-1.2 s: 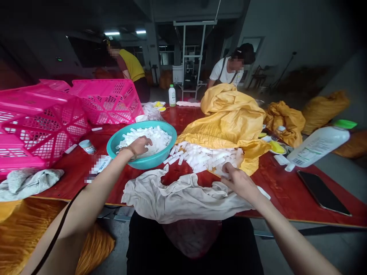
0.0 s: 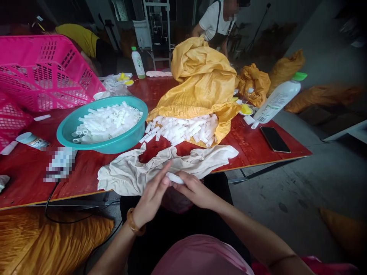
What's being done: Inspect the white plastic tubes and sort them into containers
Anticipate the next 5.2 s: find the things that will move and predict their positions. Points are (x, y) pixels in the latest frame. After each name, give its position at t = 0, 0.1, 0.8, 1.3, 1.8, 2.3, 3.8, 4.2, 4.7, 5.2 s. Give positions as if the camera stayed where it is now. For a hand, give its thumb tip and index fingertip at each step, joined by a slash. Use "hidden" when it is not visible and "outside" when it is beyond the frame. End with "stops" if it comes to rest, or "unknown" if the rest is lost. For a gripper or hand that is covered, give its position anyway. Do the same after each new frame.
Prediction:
white plastic tube: hidden hidden hidden hidden hidden (200, 140) (171, 174) (175, 174) (178, 164) (177, 170)
left hand: (168, 178)/(170, 163) (164, 177)/(166, 171) (172, 177)/(171, 189) (176, 181)/(182, 171) (120, 152)/(122, 153) (121, 131)/(118, 129) (163, 170)/(162, 185) (167, 168)/(165, 182) (169, 155)/(167, 170) (171, 168)/(171, 184)
right hand: (175, 184)/(171, 182) (174, 187)/(172, 187) (180, 185)/(174, 179) (172, 204)/(168, 200) (206, 138)/(198, 134) (203, 139)/(204, 136) (174, 179)/(168, 175) (174, 180)/(172, 180) (178, 171)/(175, 171) (184, 175)/(177, 170)

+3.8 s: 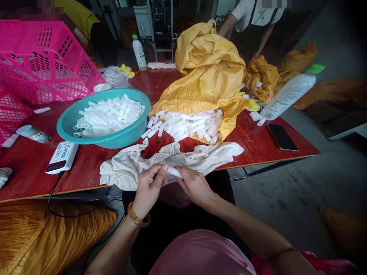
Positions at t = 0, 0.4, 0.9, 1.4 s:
white plastic tube: (175, 172) (179, 171) (182, 161) (181, 168)
left hand: (167, 167)/(166, 182) (171, 165)/(169, 179) (173, 152)/(171, 168) (176, 166)/(175, 182)
right hand: (177, 177)/(172, 172) (178, 178)/(175, 177) (182, 168)/(179, 169) (188, 172)/(181, 168)

